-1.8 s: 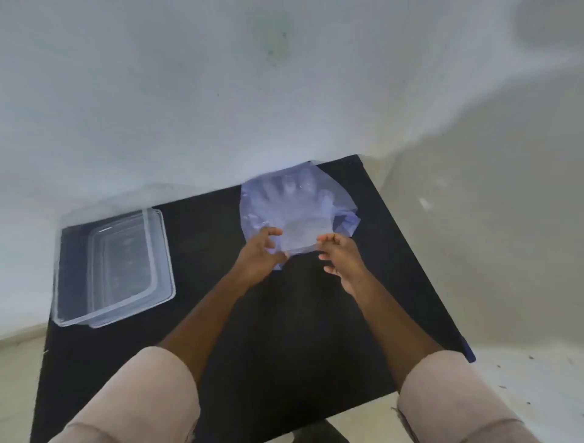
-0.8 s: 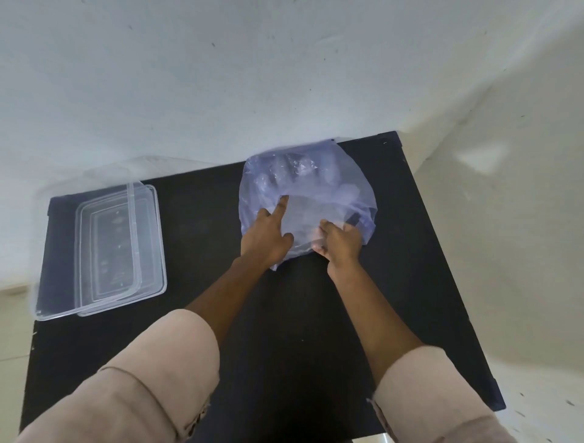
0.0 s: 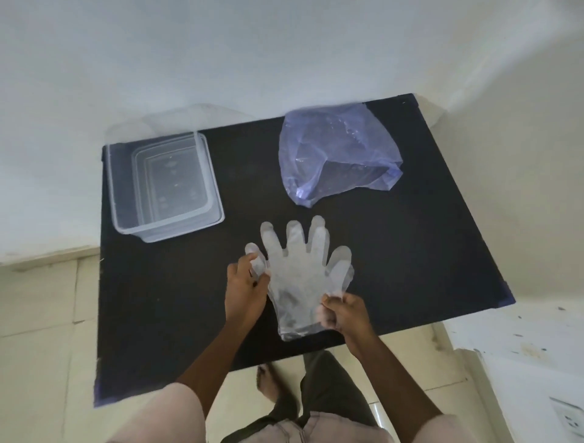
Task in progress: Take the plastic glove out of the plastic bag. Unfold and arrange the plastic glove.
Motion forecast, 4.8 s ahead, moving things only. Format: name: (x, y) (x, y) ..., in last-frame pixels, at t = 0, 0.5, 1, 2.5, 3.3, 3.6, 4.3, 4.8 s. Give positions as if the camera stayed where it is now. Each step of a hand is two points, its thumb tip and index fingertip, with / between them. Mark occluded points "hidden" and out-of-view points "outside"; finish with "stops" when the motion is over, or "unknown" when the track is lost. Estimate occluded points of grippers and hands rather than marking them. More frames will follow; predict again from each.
clear plastic glove: (300, 279) (287, 292) (286, 286) (285, 290) stops
clear plastic glove: (300, 282) (290, 292) (290, 286) (289, 288) (289, 290) (290, 289) (289, 288) (292, 305)
left hand: (266, 274)/(258, 257) (257, 332)/(264, 339) (267, 330)/(273, 333) (268, 325)/(270, 335) (254, 332)/(258, 341) (255, 333)/(260, 341) (264, 328)/(268, 331) (276, 358)/(265, 325)
right hand: (323, 297)/(320, 301) (312, 320)/(330, 314) (276, 334)/(283, 321) (279, 319)/(280, 321) (280, 317)/(282, 321) (264, 329)/(280, 323) (263, 332)/(269, 328) (281, 315)/(285, 315)

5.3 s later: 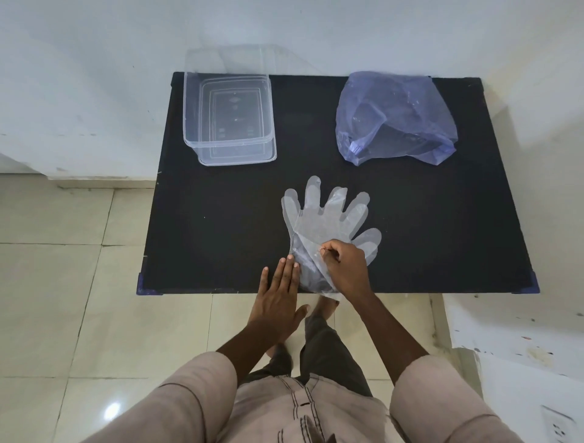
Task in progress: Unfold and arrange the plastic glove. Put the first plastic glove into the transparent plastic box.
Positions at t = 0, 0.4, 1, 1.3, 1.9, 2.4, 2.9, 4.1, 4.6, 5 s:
clear plastic glove: (327, 230) (346, 227) (424, 153) (432, 141) (455, 147) (443, 126) (357, 115) (172, 22) outside (215, 42)
left hand: (312, 302)/(296, 264) (311, 303)/(297, 261) (307, 306)/(295, 261) (311, 290)/(301, 272) (453, 85)/(432, 87) (420, 61)/(403, 67) (325, 98)/(326, 56) outside outside (206, 78)/(210, 86)
right hand: (324, 244)/(326, 248) (381, 184)/(374, 188) (466, 77)/(452, 88) (456, 69)/(447, 77) (464, 58)/(451, 71) (444, 110)/(447, 90) (391, 35)/(385, 46) outside outside (237, 81)/(240, 88)

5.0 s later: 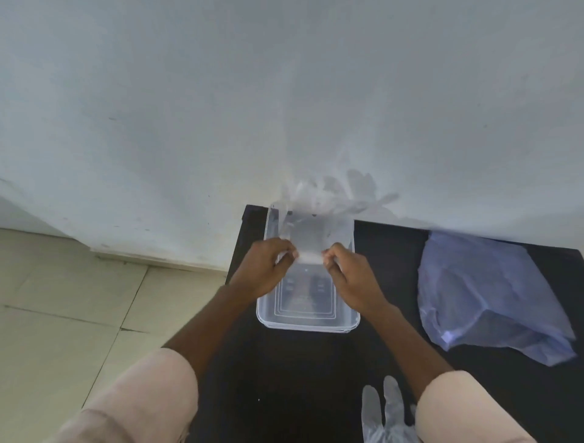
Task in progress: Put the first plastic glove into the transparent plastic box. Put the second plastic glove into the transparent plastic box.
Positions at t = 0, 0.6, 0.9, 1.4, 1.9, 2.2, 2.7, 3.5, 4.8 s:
clear plastic glove: (312, 224) (308, 265) (309, 265) (309, 265) (310, 285) stops
clear plastic glove: (391, 427) (391, 427) (391, 427) (391, 427) (391, 427) (391, 427) (391, 427) outside (419, 433)
left hand: (294, 254)/(295, 258) (293, 304)/(288, 294) (297, 302)/(289, 292) (305, 295)/(304, 279) (316, 264)/(317, 253) (335, 248)/(337, 244) (409, 434)/(418, 425) outside outside
right hand: (328, 261)/(329, 268) (325, 302)/(326, 298) (325, 306)/(319, 305) (315, 232)/(308, 226) (338, 217)/(332, 208) (361, 243)/(356, 236) (432, 437)/(422, 423) outside outside

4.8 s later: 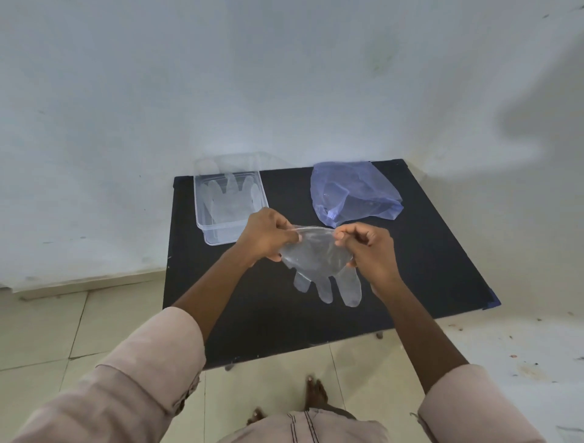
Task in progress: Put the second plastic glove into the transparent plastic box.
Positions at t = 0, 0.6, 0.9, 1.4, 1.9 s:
clear plastic glove: (319, 260) (288, 234) (260, 213) (225, 159) (220, 159)
left hand: (298, 236)/(296, 236) (265, 191)/(269, 195) (232, 159)/(239, 165) (198, 109)/(207, 108) (207, 166)/(213, 173)
right hand: (340, 233)/(335, 231) (311, 196)/(306, 199) (282, 160)/(277, 160) (245, 106)/(238, 104) (242, 158)/(242, 162)

